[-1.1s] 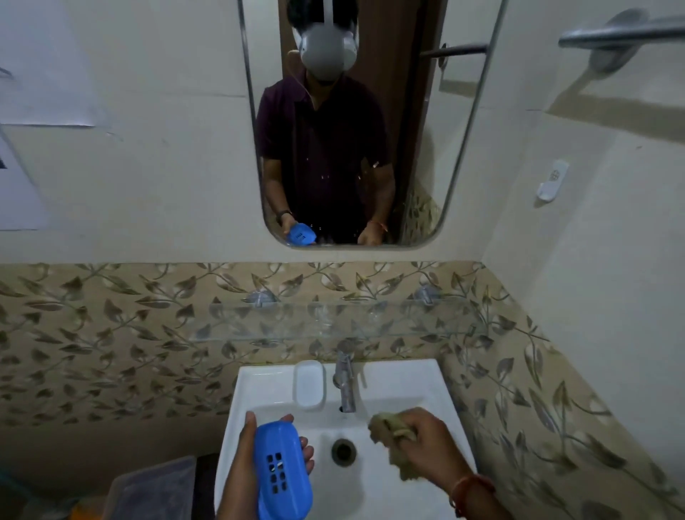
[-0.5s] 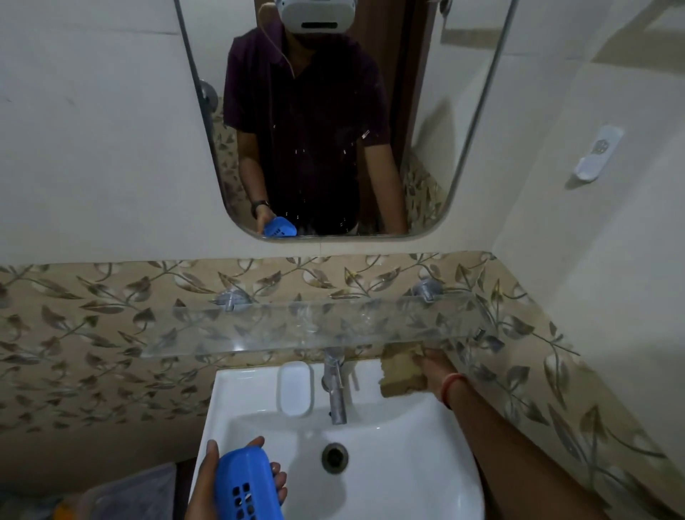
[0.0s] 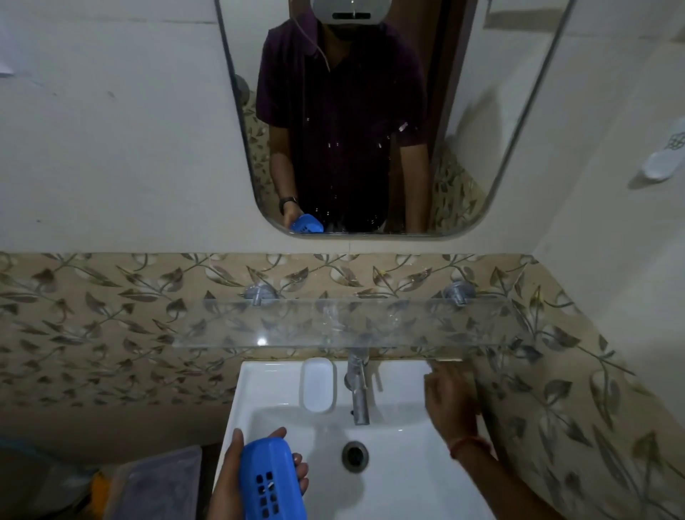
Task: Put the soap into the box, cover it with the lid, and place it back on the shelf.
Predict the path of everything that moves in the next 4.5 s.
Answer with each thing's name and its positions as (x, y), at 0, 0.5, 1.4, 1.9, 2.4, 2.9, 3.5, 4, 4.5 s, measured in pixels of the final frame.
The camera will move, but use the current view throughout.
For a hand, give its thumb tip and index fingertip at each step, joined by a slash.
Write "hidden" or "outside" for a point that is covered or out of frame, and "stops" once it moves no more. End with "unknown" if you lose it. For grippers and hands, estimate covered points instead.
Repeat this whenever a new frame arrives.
blue slotted soap box base: (271, 485) (221, 512) (278, 501) (302, 497) (298, 484) (296, 481) outside outside hidden
white soap box lid with blue print: (318, 385) (318, 385) outside outside outside outside outside (292, 490) (334, 445)
left hand: (237, 423)/(294, 441) (175, 448)/(239, 469) (233, 452)/(287, 451) (264, 469)/(318, 436) (252, 508)/(317, 440) (253, 493)/(325, 451) outside/(343, 481) (191, 502)/(238, 443) (304, 517)/(300, 462)
right hand: (430, 380)/(427, 366) (310, 436)/(314, 397) outside outside/(340, 482) outside/(317, 494) outside/(319, 501) (356, 515)/(333, 487) outside outside/(366, 489)

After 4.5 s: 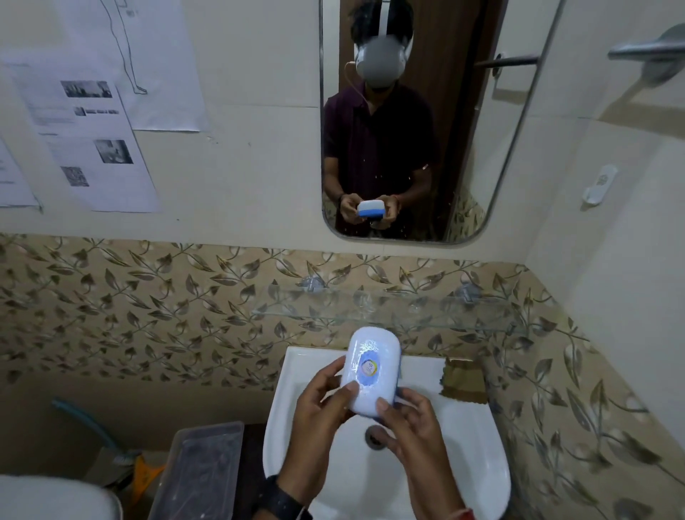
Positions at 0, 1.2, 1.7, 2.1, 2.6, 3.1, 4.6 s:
white soap box lid with blue print: (370, 370) (388, 292) (390, 291) (387, 291) (387, 291) (387, 291) hidden
olive-brown cloth: (464, 381) (464, 381) (464, 381) (464, 381) hidden hidden (200, 449)
left hand: (356, 386)/(352, 363) (374, 291)/(367, 283) (388, 299)/(381, 285) unknown
right hand: (377, 404)/(392, 389) (400, 294)/(407, 289) (417, 296)/(429, 283) unknown

